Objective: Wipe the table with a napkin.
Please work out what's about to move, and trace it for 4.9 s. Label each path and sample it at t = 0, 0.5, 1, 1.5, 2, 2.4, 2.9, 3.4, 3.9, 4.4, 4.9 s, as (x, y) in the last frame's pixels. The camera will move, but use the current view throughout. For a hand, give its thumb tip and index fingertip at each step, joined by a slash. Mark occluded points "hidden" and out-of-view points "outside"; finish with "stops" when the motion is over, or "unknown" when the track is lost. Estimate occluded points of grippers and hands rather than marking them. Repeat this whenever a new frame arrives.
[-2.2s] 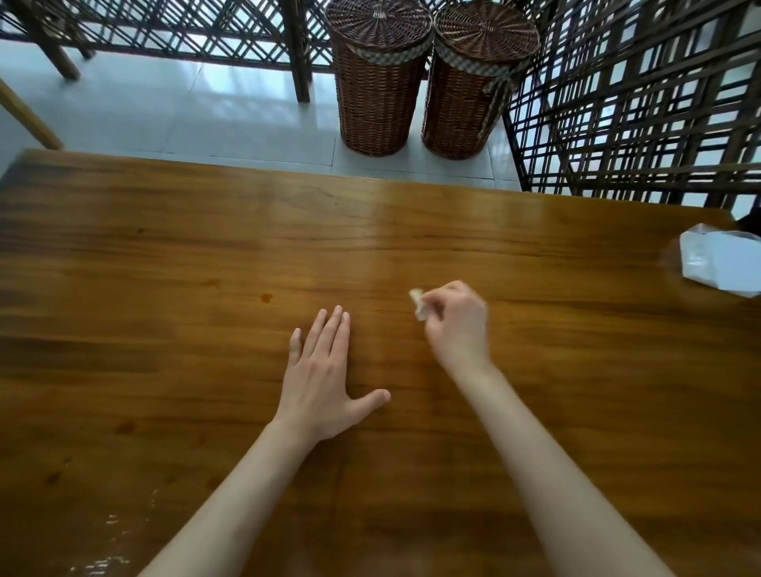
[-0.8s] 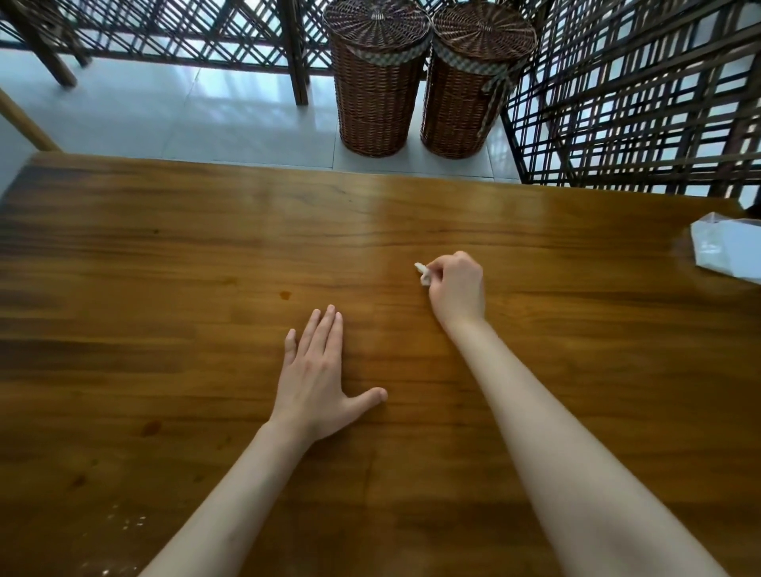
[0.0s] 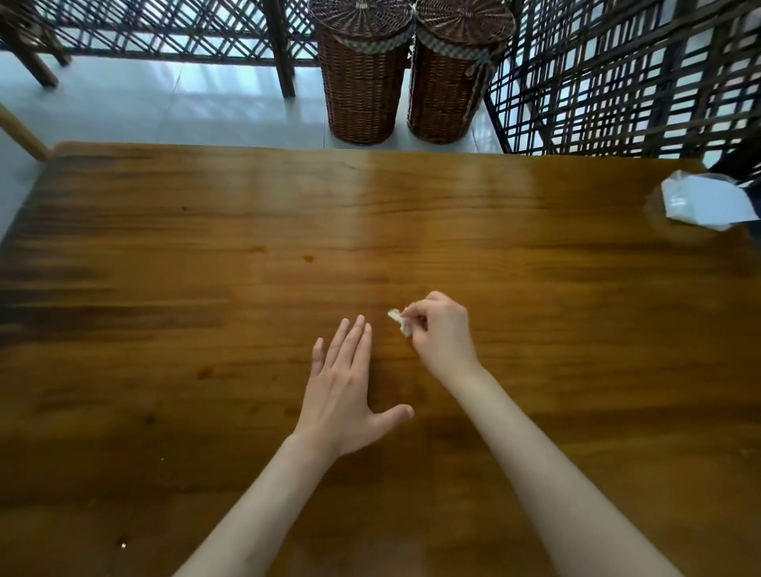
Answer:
crumpled white napkin: (401, 321) (393, 406) (424, 424) (443, 470) (369, 533) (399, 556) (285, 571) outside (134, 520) (154, 484) (128, 425)
left hand: (416, 399)/(370, 316) (432, 509)/(369, 408) (419, 558)/(356, 448) outside/(328, 467) outside/(231, 512) outside/(225, 515) outside/(208, 517) outside/(64, 531) outside/(77, 509) (122, 555)/(77, 471) (164, 459)/(113, 384)
right hand: (407, 314)/(402, 311) (398, 397)/(391, 392) (428, 419)/(424, 411) (450, 472)/(446, 460) (375, 537)/(374, 517) (408, 564)/(407, 545) outside/(291, 562) outside/(134, 569) (143, 524)/(146, 520) (157, 485)/(165, 466) (137, 425)/(138, 423)

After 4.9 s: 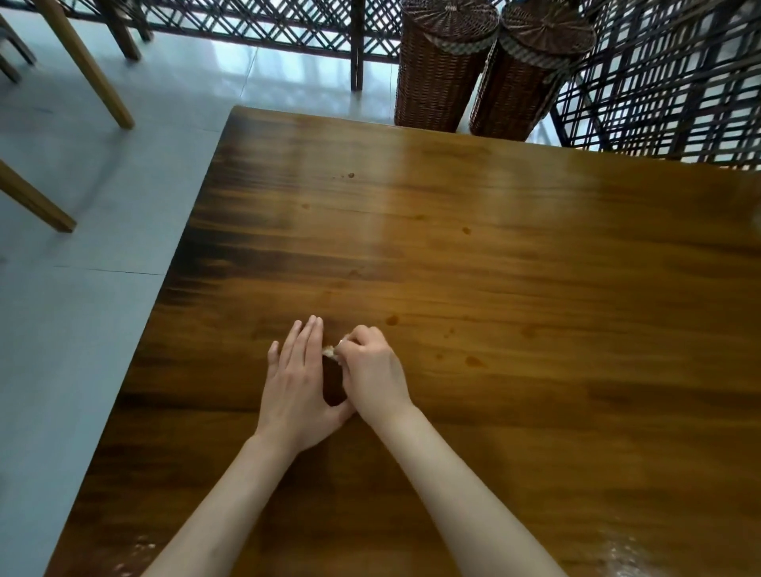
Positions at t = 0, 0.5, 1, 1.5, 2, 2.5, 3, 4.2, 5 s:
crumpled white napkin: (333, 352) (369, 324) (433, 341) (529, 340) (527, 343) (528, 366) (518, 325) (435, 320) (353, 266)
left hand: (366, 384)/(322, 315) (373, 375)/(325, 307) (372, 377)/(324, 310) (429, 400)/(394, 326) (459, 379)/(425, 317) (459, 379)/(423, 318) (459, 381)/(424, 318) (401, 351)/(364, 292) (336, 328)/(296, 259)
right hand: (342, 352)/(338, 352) (375, 321)/(370, 319) (441, 342)/(435, 336) (546, 334)/(544, 333) (535, 341)/(537, 332) (528, 361)/(535, 355) (524, 320)/(519, 313) (438, 318)/(432, 309) (361, 266)/(351, 266)

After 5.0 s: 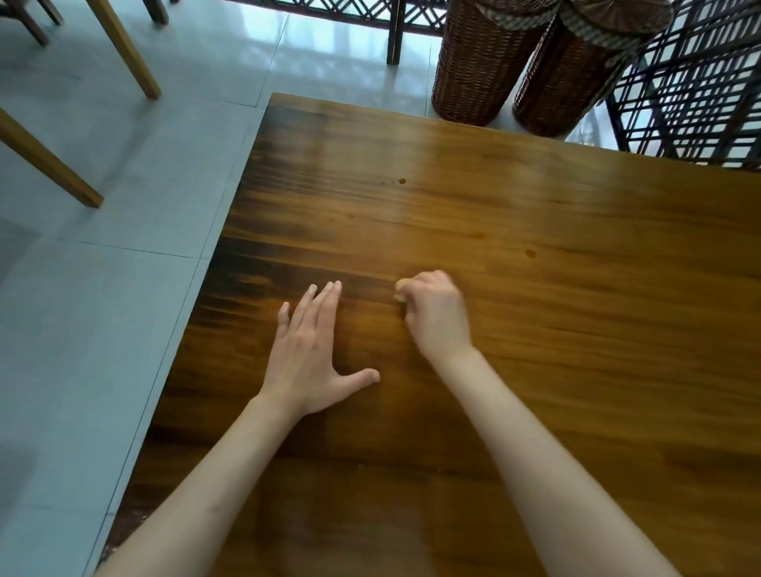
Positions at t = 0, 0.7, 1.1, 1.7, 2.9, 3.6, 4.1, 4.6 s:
crumpled white napkin: (401, 290) (306, 231) (392, 207) (360, 179) (535, 238) (507, 224) (484, 272) (530, 331)
left hand: (382, 365)/(340, 281) (346, 274)/(300, 209) (345, 274)/(297, 202) (344, 267)/(304, 211) (378, 281)/(350, 223) (453, 314)/(431, 260) (448, 316)/(429, 261) (450, 383)/(427, 321)
right hand: (410, 292)/(398, 290) (309, 227)/(304, 225) (396, 206)/(394, 205) (367, 171)/(363, 179) (541, 233)/(545, 227) (514, 222)/(511, 211) (487, 272)/(483, 257) (526, 332)/(530, 303)

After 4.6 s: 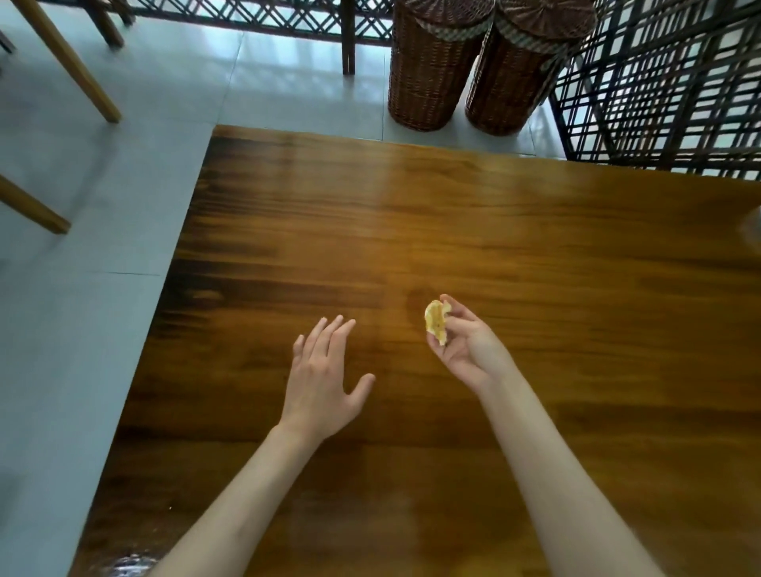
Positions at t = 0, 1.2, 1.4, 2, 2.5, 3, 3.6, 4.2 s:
crumpled white napkin: (436, 320) (347, 331) (335, 331) (276, 328) (254, 353) (371, 410) (551, 531) outside
left hand: (375, 370)/(354, 319) (280, 411)/(243, 353) (280, 415)/(243, 355) (277, 420)/(234, 358) (274, 423)/(226, 359) (279, 456)/(237, 391) (425, 567)/(380, 496) outside/(584, 573)
right hand: (433, 321)/(436, 297) (356, 328)/(362, 313) (344, 328)/(347, 324) (285, 326)/(285, 322) (264, 344)/(265, 342) (383, 407)/(378, 404) (549, 527)/(550, 525) outside

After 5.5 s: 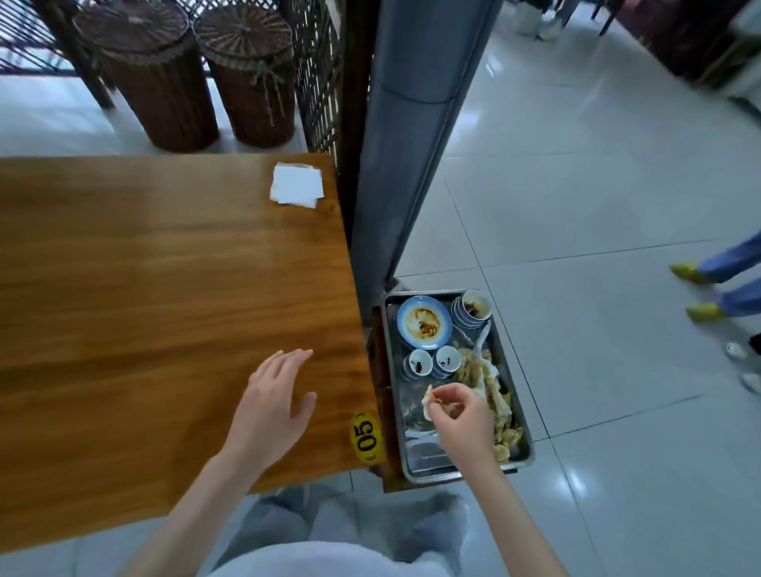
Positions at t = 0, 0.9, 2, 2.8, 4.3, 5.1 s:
crumpled white napkin: (429, 402) (524, 404) hidden hidden hidden hidden
white napkin pack in clear wrapper: (296, 184) (296, 184) (296, 184) (296, 184) (405, 278) (434, 320)
left hand: (312, 392)/(309, 351) (463, 403)/(454, 379) (435, 387)/(422, 362) (288, 227)/(278, 205) (385, 283)/(384, 289) (420, 326)/(421, 332)
right hand: (425, 400)/(428, 397) (518, 386)/(520, 386) (485, 374)/(477, 369) (356, 272)/(351, 266) (462, 323)/(459, 318) (490, 356)/(486, 353)

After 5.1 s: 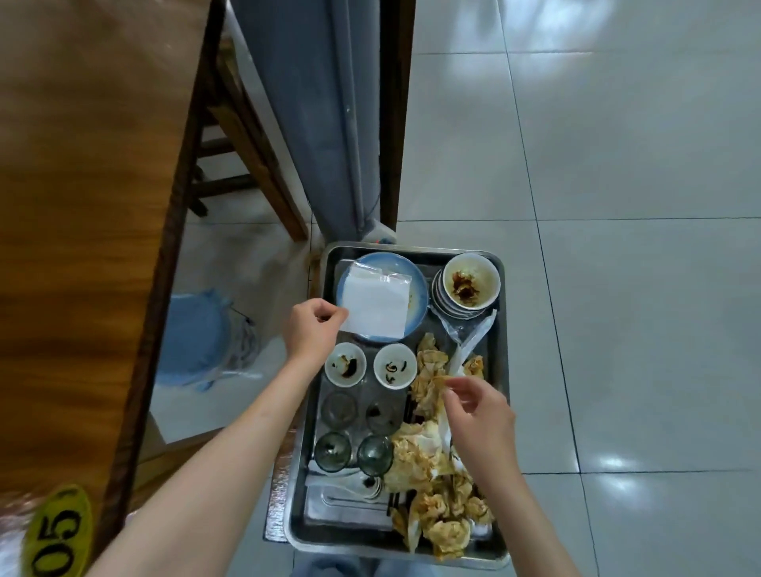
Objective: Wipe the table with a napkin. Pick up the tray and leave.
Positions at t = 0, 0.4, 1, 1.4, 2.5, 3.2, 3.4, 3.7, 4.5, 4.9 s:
metal tray of dirty dishes: (404, 399) (404, 399) (404, 399) (404, 399) (404, 399) (404, 399) (408, 382) stops
left hand: (346, 307)/(344, 317) (358, 302)/(355, 310) (338, 315)/(333, 302) (372, 395)/(372, 379) (399, 473)/(375, 477) (397, 510)/(369, 541) (394, 514)/(371, 546) (396, 524)/(371, 553) (401, 548)/(380, 559) (398, 541)/(385, 554)
right hand: (445, 386)/(440, 379) (439, 388)/(433, 380) (455, 396)/(450, 386) (476, 365)/(464, 356) (416, 273)/(405, 269) (411, 264)/(396, 254) (420, 255)/(410, 250) (422, 256)/(414, 250) (414, 251)/(412, 248) (414, 257)/(411, 250)

